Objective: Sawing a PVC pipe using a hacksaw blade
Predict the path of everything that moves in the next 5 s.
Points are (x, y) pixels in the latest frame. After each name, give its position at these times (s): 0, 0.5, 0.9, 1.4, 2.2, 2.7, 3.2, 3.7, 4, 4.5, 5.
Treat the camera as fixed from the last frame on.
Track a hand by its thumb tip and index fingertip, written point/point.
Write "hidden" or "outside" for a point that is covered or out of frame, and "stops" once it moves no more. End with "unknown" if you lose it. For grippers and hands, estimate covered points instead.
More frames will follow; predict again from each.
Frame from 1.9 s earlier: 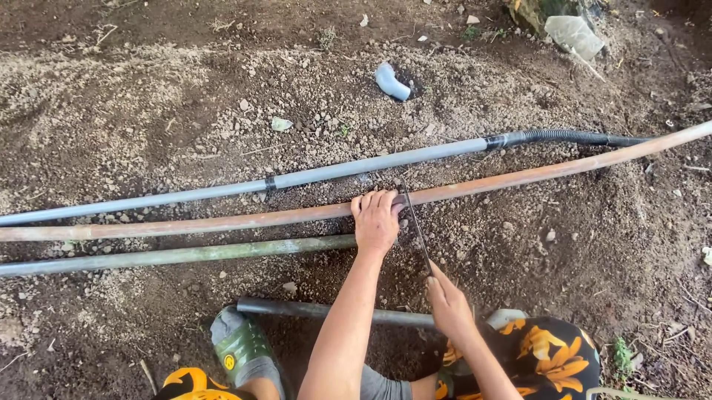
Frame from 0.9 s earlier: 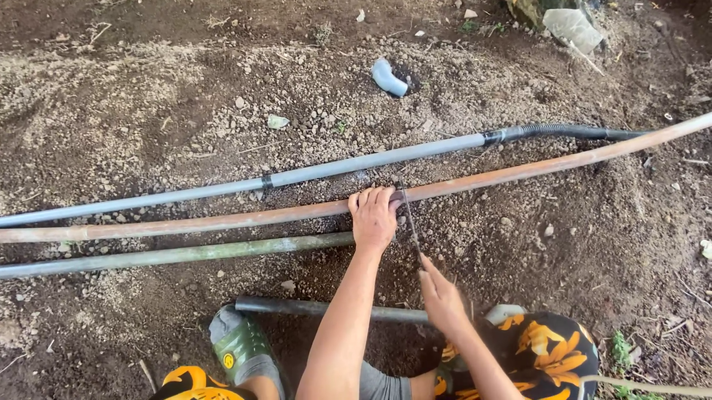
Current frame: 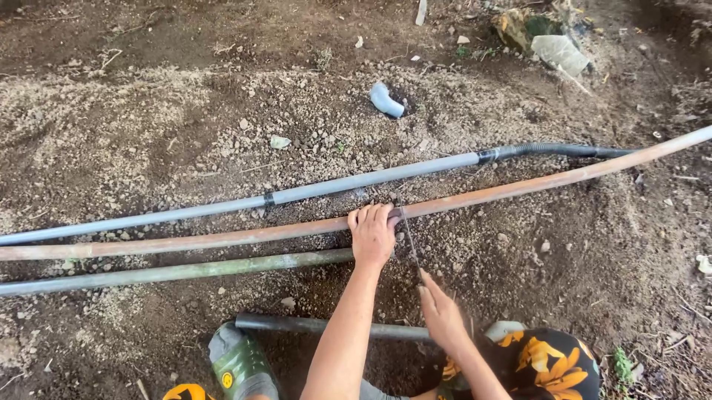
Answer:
hacksaw blade: (411, 243) (410, 235) (414, 246) (411, 239) (410, 238) (414, 242) (413, 240) (410, 232) (414, 241) (411, 235) (409, 228)

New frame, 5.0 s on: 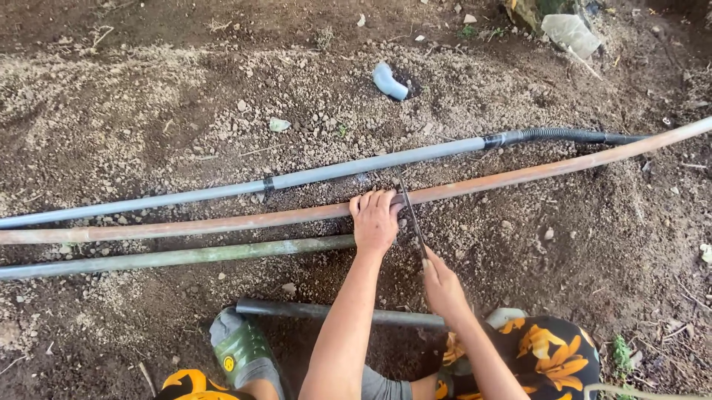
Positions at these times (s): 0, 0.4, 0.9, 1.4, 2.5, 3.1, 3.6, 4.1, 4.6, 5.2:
hacksaw blade: (413, 214) (413, 230) (412, 214) (413, 218) (413, 221) (426, 237) (407, 242) (419, 254) (408, 209) (404, 208)
long orange-brown PVC pipe: (346, 210) (346, 210) (346, 209) (347, 210) (346, 209) (353, 222) (332, 225) (344, 237) (342, 208) (336, 207)
green mossy PVC pipe: (195, 256) (195, 256) (195, 256) (195, 256) (195, 256) (195, 256) (195, 256) (195, 256) (178, 255) (174, 250)
left hand: (400, 204)/(395, 196) (399, 204)/(395, 195) (401, 205)/(393, 193) (401, 204)/(396, 196) (401, 209)/(394, 194) (395, 218)/(393, 212) (375, 219)/(368, 209) (399, 269)/(384, 218) (382, 201)/(378, 189) (388, 213)/(373, 189)
right hand: (426, 262)/(424, 247) (422, 286)/(424, 264) (423, 262)/(416, 246) (425, 266)/(427, 251) (423, 274)/(418, 256) (445, 301)/(436, 280) (431, 297)/(423, 283) (432, 303)/(425, 287) (428, 261)/(420, 254) (424, 268)/(417, 257)

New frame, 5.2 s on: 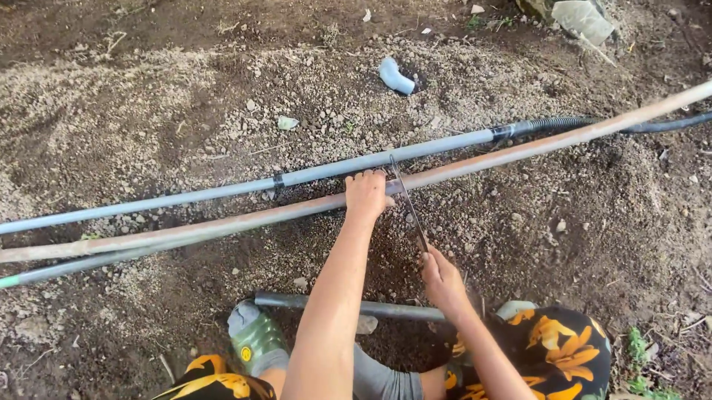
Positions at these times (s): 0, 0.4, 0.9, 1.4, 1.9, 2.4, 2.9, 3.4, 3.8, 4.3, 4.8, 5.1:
hacksaw blade: (408, 201) (410, 208) (406, 207) (407, 216) (406, 213) (404, 208) (405, 210) (407, 215) (405, 214) (405, 219) (405, 210) (405, 218)
left hand: (393, 206)/(379, 183) (402, 200)/(383, 186) (390, 191)/(381, 194) (392, 191)/(381, 189) (391, 193)/(381, 191) (396, 194)/(383, 192) (385, 197)/(384, 190) (388, 201)/(384, 189) (394, 194)/(383, 192) stops
right hand: (426, 260)/(421, 250) (425, 264)/(426, 245) (421, 262)/(422, 244) (421, 271)/(424, 251) (416, 265)/(421, 246) (416, 262)/(420, 243) (420, 269)/(419, 249) (418, 271)/(419, 253) (416, 271)/(419, 248) (415, 275)/(416, 253) (416, 263)/(415, 244) (415, 272)/(417, 252)

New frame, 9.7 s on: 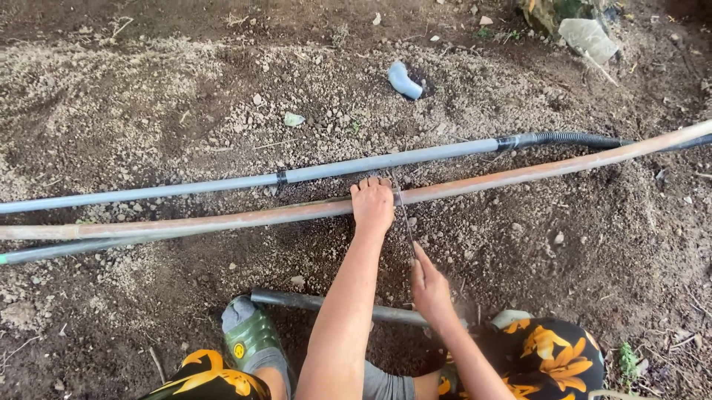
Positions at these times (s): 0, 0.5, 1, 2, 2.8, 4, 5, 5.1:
hacksaw blade: (404, 209) (404, 212) (405, 222) (405, 223) (406, 223) (403, 206) (404, 213) (407, 222)

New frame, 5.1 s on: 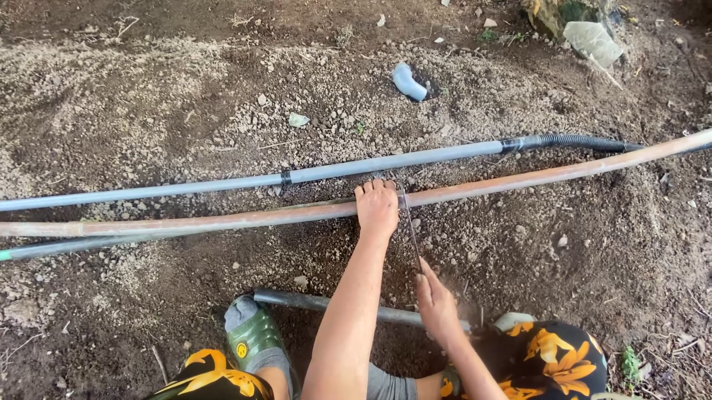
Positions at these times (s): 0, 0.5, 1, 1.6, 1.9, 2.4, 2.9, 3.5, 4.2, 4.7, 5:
hacksaw blade: (411, 223) (409, 221) (410, 221) (405, 206) (410, 220) (409, 215) (409, 214) (406, 205) (411, 225) (409, 219) (408, 213)
right hand: (421, 276)/(422, 258) (420, 276)/(421, 258) (419, 274)/(419, 256) (416, 264)/(413, 247) (415, 278)/(411, 259) (422, 270)/(421, 253) (422, 267)/(420, 251) (415, 263)/(411, 245) (419, 280)/(417, 262) (418, 272)/(420, 256) (419, 264)/(419, 249)

